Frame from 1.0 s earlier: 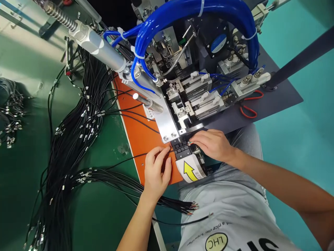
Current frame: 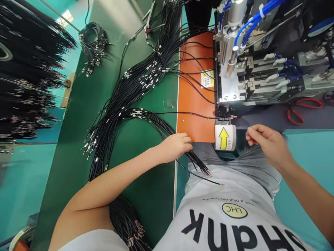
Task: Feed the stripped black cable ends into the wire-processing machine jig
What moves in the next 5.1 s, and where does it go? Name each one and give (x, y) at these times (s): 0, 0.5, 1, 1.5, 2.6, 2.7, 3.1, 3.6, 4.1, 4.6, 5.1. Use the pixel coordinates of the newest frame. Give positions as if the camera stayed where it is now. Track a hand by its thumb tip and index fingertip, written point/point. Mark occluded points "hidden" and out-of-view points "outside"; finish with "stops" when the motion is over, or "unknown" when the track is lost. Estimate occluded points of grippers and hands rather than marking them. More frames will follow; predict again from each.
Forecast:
black cable with stripped end: hidden (163, 124) (167, 127) (167, 122) (178, 123) (178, 123) (177, 123) (175, 123) (174, 121) (176, 118) (176, 118)
left hand: (189, 149)/(191, 152) (204, 157)/(208, 153) (164, 127)/(165, 131) (214, 152)/(216, 150) (220, 144)/(225, 141) (221, 145)/(226, 142) (220, 146)/(224, 142) (216, 144)/(219, 136) (217, 144)/(222, 136) (226, 141)/(229, 136) (226, 137)/(226, 136)
right hand: (250, 130)/(249, 137) (225, 158)/(214, 158) (213, 172)/(205, 154) (217, 169)/(213, 150) (235, 140)/(235, 139) (231, 142)/(232, 140) (228, 148)/(229, 142) (222, 142)/(223, 142) (229, 141)/(227, 141) (224, 140)/(225, 141) (223, 139)/(223, 141)

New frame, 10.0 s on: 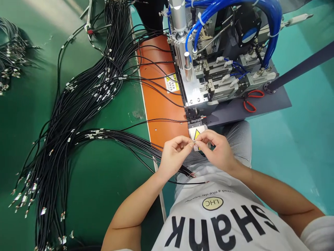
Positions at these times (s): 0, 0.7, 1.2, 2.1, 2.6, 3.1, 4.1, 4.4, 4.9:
left hand: (196, 144)/(195, 147) (195, 151)/(197, 149) (192, 143)/(191, 142) (190, 141)/(189, 142) (192, 142)/(191, 144) (193, 146)/(192, 146) (196, 145)/(195, 144) (195, 145)/(193, 146) (196, 147)/(195, 147)

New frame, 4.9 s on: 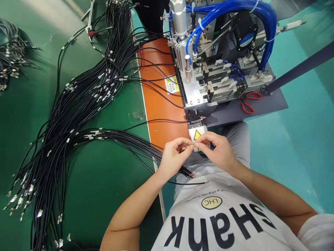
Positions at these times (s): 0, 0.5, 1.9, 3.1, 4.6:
black cable with stripped end: (135, 125) (135, 125) (132, 123) (127, 101) (127, 101)
black cable with stripped end: (137, 137) (137, 137) (135, 134) (134, 134) (134, 118)
left hand: (196, 147)/(195, 147) (196, 148)/(195, 148) (175, 134)/(183, 121) (119, 107)/(121, 107) (191, 124)/(193, 122)
right hand: (197, 144)/(197, 146) (199, 144)/(199, 147) (205, 153)/(206, 158) (196, 159)/(197, 164) (206, 117)/(206, 120)

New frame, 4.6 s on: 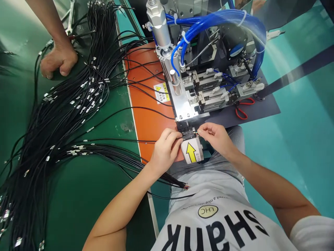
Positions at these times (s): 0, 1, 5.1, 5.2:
black cable with stripped end: (117, 140) (121, 134) hidden hidden
left hand: (182, 140)/(184, 138) (179, 137)/(187, 131) unknown
right hand: (198, 132)/(198, 134) (195, 126)/(197, 129) outside outside

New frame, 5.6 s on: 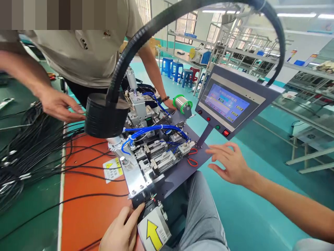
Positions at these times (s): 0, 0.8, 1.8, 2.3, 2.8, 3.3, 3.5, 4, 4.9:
black cable with stripped end: hidden (58, 245) (65, 239) (60, 245) (57, 248) outside outside outside outside
right hand: (210, 165)/(214, 163) (158, 189)/(157, 193) (155, 198)/(155, 201) (158, 192)/(158, 196) (155, 189)/(159, 195) (151, 194)/(152, 194) (153, 193)/(155, 194) (153, 189)/(156, 194) (152, 192)/(156, 196)

